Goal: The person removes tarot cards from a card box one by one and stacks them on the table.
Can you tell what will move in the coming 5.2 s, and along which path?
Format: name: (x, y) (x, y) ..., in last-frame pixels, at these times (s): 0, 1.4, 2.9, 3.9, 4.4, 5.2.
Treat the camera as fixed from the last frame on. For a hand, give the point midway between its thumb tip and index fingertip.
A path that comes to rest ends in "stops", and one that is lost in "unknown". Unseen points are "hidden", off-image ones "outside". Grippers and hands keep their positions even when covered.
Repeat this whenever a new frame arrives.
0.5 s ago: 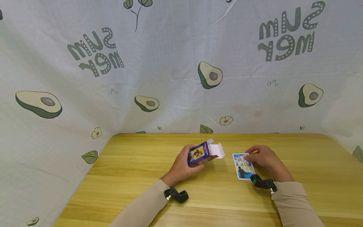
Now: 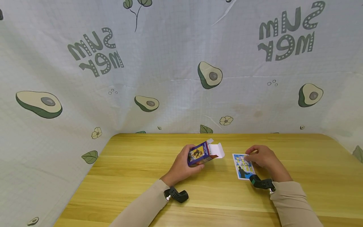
right hand: (254, 158) (251, 151) (234, 142) (223, 147) (221, 149) (219, 152)

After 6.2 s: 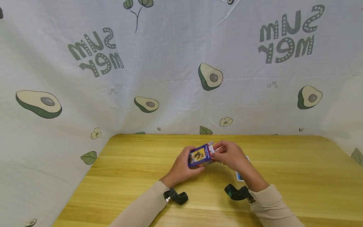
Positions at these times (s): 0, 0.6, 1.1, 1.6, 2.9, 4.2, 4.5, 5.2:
white line-drawing tarot card: (211, 149) (212, 149) (215, 149) (218, 148) (226, 146) (236, 145) (239, 146) (242, 149)
right hand: (220, 152) (222, 150) (226, 147) (232, 144) (245, 139) (251, 136) (251, 135) (255, 136)

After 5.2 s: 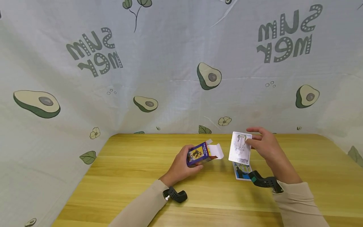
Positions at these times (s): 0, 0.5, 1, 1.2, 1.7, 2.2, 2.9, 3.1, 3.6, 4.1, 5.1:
white line-drawing tarot card: (240, 148) (242, 149) (243, 151) (243, 152) (245, 156) (243, 160) (243, 163) (243, 164) (243, 166) stops
right hand: (254, 135) (253, 137) (254, 139) (254, 141) (255, 145) (254, 150) (253, 153) (253, 154) (254, 157) stops

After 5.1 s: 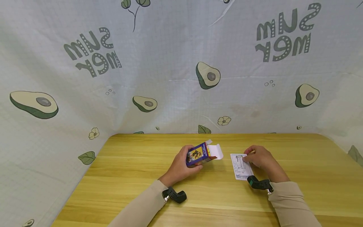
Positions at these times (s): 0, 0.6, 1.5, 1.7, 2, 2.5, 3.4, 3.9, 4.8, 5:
right hand: (253, 158) (253, 158) (246, 149) (243, 147) (240, 146) (233, 145) (222, 150) (219, 154) stops

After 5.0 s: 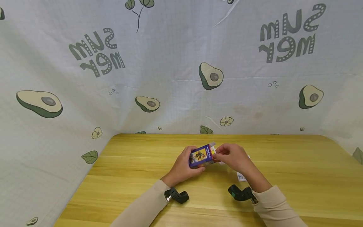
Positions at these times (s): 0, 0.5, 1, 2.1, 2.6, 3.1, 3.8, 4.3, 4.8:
colorful Lovers tarot card: (213, 150) (214, 152) (215, 152) (219, 151) (221, 150) (223, 149) (226, 148) (231, 147) (236, 145)
right hand: (222, 156) (224, 155) (226, 153) (233, 151) (238, 149) (241, 148) (248, 145) (252, 144) (257, 142)

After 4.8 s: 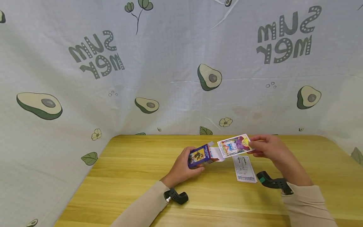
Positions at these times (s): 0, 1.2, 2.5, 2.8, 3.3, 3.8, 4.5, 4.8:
colorful Lovers tarot card: (235, 146) (249, 156) (246, 165) (245, 166) stops
right hand: (256, 143) (259, 144) (255, 154) (255, 156) stops

